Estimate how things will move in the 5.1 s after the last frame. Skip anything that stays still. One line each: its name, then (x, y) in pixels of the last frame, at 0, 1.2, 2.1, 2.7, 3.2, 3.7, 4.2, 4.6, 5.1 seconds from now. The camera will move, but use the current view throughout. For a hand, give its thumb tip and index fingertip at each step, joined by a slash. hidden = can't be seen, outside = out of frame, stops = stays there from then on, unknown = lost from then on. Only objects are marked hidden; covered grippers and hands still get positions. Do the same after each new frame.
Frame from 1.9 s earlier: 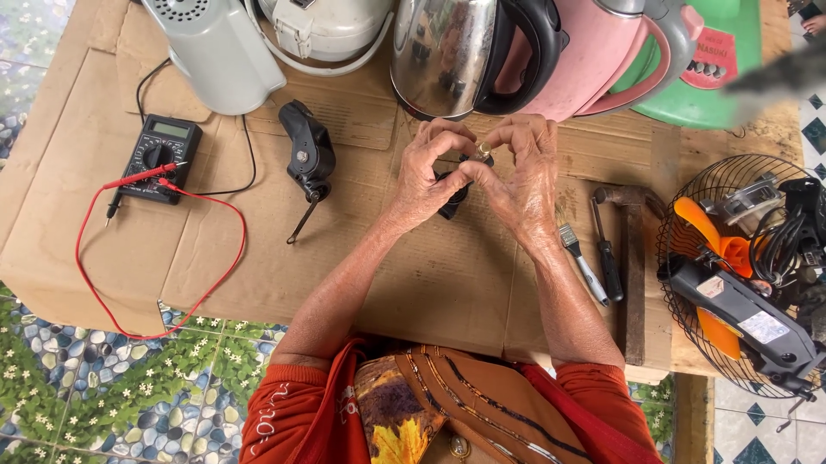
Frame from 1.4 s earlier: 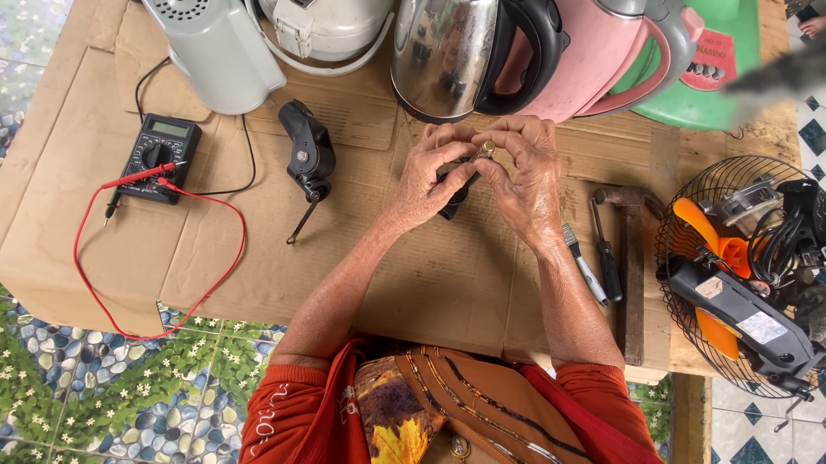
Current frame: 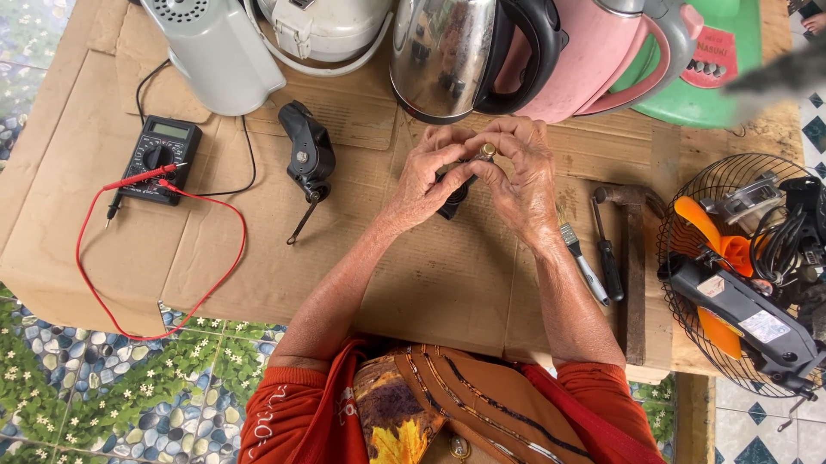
black plastic fan neck joint: (456, 189) (460, 176) (451, 156) (438, 144) (458, 171) (465, 184) (470, 189) (469, 194) (464, 187)
clear tester screwdriver with brass cap: (487, 152) (493, 153) (569, 148) (538, 162) (540, 203) (542, 237) hidden hidden hidden
left hand: (477, 166)/(486, 155) (487, 204)/(465, 148) (422, 148)/(448, 158) (428, 177)/(433, 143) (458, 203)/(442, 147) (461, 212)/(460, 166) (463, 211)/(468, 176) (459, 224)/(470, 177) (457, 211)/(462, 168)
right hand: (465, 160)/(468, 142) (478, 150)/(487, 136) (552, 132)/(550, 109) (509, 141)/(515, 120) (481, 173)/(472, 164) (464, 189)/(468, 185) (466, 193)/(476, 192) (471, 198)/(476, 196) (496, 190)/(500, 179)

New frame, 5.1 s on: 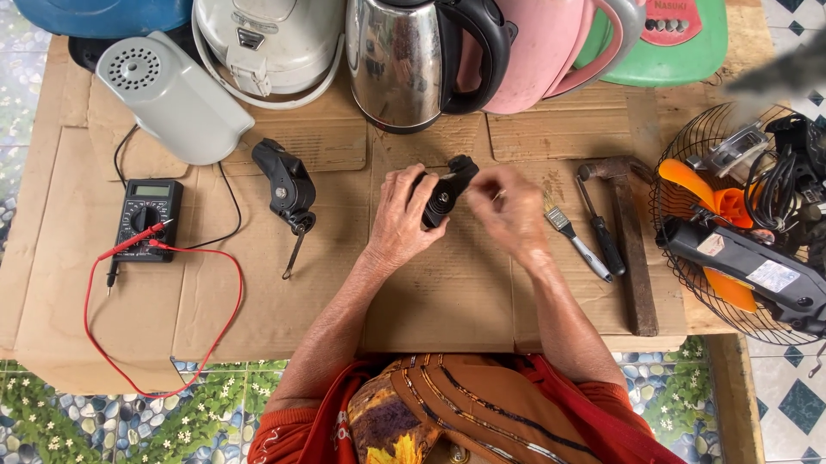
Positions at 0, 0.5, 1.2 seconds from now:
clear tester screwdriver with brass cap: hidden (542, 219) (486, 209)
right hand: (475, 190)/(476, 178) (552, 217)/(548, 209) (502, 223)/(501, 207)

